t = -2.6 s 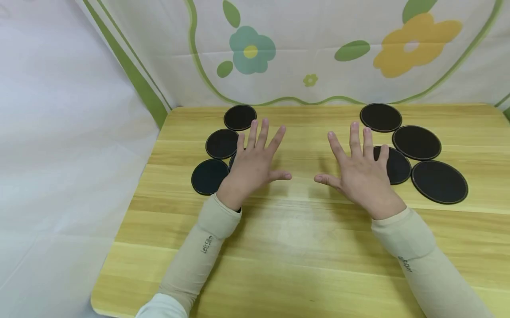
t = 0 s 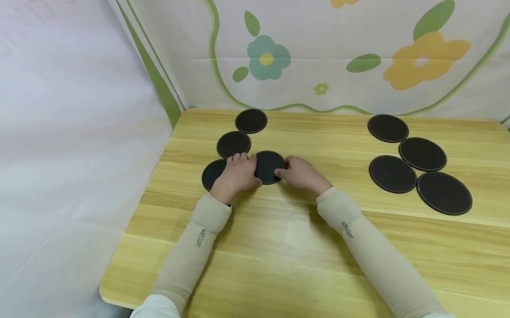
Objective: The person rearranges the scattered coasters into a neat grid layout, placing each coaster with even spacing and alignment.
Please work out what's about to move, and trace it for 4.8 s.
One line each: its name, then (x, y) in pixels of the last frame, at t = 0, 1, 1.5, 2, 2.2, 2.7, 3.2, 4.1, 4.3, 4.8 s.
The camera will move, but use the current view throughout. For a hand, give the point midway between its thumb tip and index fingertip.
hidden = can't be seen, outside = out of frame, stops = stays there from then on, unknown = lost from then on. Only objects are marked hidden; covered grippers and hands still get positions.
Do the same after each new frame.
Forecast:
round black coaster: (268, 167) (280, 135) (280, 134) (274, 159) (272, 159) (270, 167) (267, 172) stops
left hand: (259, 169) (264, 126) (266, 127) (261, 154) (259, 157) (256, 160) (253, 167) (238, 157) (220, 161) (208, 173)
right hand: (280, 171) (298, 130) (298, 129) (286, 155) (284, 156) (282, 164) (279, 170) (271, 168) (253, 178) (231, 183)

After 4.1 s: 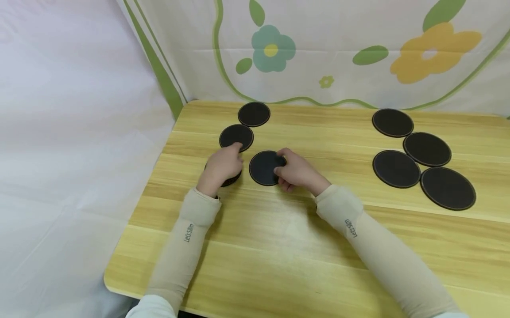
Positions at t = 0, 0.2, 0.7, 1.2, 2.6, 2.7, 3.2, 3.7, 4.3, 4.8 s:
round greenish-black coaster: (223, 170) (223, 170) (220, 169) (226, 163) (242, 154) (244, 154) (256, 154) (275, 146) (297, 148) (306, 158)
left hand: (241, 151) (223, 155) (211, 166) (212, 161) (226, 150) (227, 150) (240, 150) (260, 143) (282, 142) (292, 152)
right hand: (274, 162) (256, 172) (234, 177) (239, 160) (256, 147) (257, 147) (269, 146) (289, 140) (312, 142) (321, 153)

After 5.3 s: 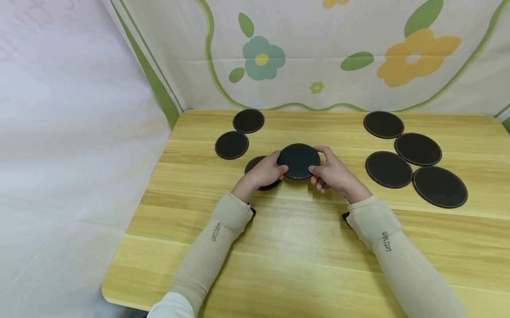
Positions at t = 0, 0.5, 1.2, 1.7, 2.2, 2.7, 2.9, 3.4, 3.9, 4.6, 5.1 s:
round greenish-black coaster: (299, 162) (298, 160) (306, 165) (309, 171) (306, 172) (304, 172) stops
left hand: (285, 157) (285, 155) (291, 160) (295, 167) (293, 167) (292, 167) (291, 167) (279, 165) (262, 160) (229, 147) (216, 147)
right hand: (312, 156) (312, 155) (319, 160) (322, 166) (319, 168) (317, 168) (317, 168) (317, 168) (306, 164) (251, 160) (238, 161)

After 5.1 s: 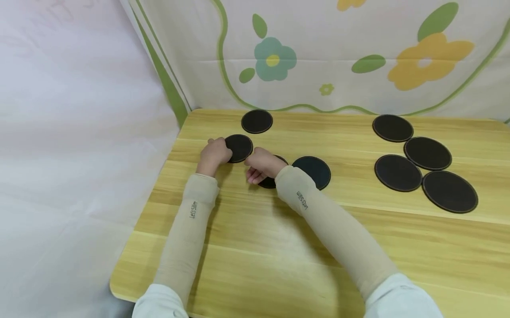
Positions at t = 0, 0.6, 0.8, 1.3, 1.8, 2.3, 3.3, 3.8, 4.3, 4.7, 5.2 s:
round black coaster: (237, 148) (236, 144) (238, 140) (240, 137) (242, 136) (247, 135) (261, 140) (278, 145) (298, 149) (314, 153) (333, 151)
left hand: (225, 147) (222, 142) (224, 140) (226, 137) (228, 134) (233, 132) (246, 135) (264, 139) (284, 144) (299, 147) (318, 146)
right hand: (247, 161) (249, 149) (250, 142) (253, 135) (256, 131) (261, 131) (274, 136) (294, 141) (315, 146) (330, 150) (351, 148)

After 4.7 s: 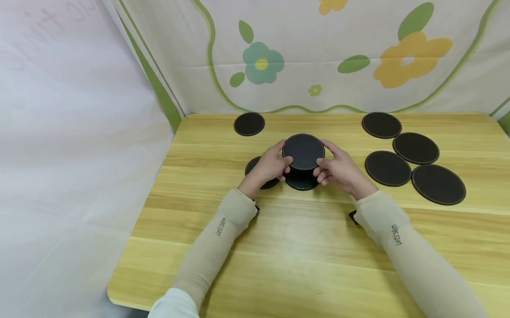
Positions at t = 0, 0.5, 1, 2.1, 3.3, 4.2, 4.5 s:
round black coaster: (304, 152) (322, 150) (336, 159) (348, 176) stops
round black coaster: (388, 169) (388, 169) (388, 169) (388, 169) (390, 168) (400, 174) (406, 175)
left hand: (289, 147) (308, 145) (321, 155) (331, 189) (384, 166) (399, 172) (401, 171)
right hand: (320, 149) (340, 146) (355, 155) (365, 172) (411, 161) (426, 168) (429, 169)

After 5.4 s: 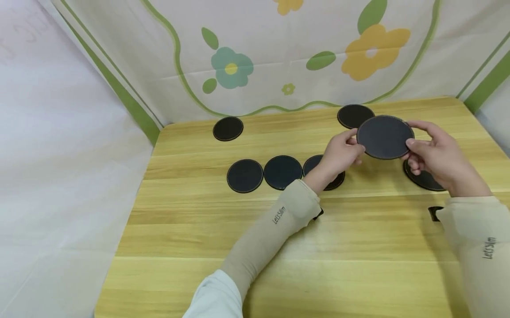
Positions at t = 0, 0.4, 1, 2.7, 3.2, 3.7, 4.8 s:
round black coaster: (386, 137) (391, 128) (385, 127) (368, 169) stops
left hand: (364, 138) (369, 127) (364, 126) (366, 182) unknown
right hand: (409, 130) (418, 120) (412, 120) (387, 163) (386, 166) (386, 165) (436, 155)

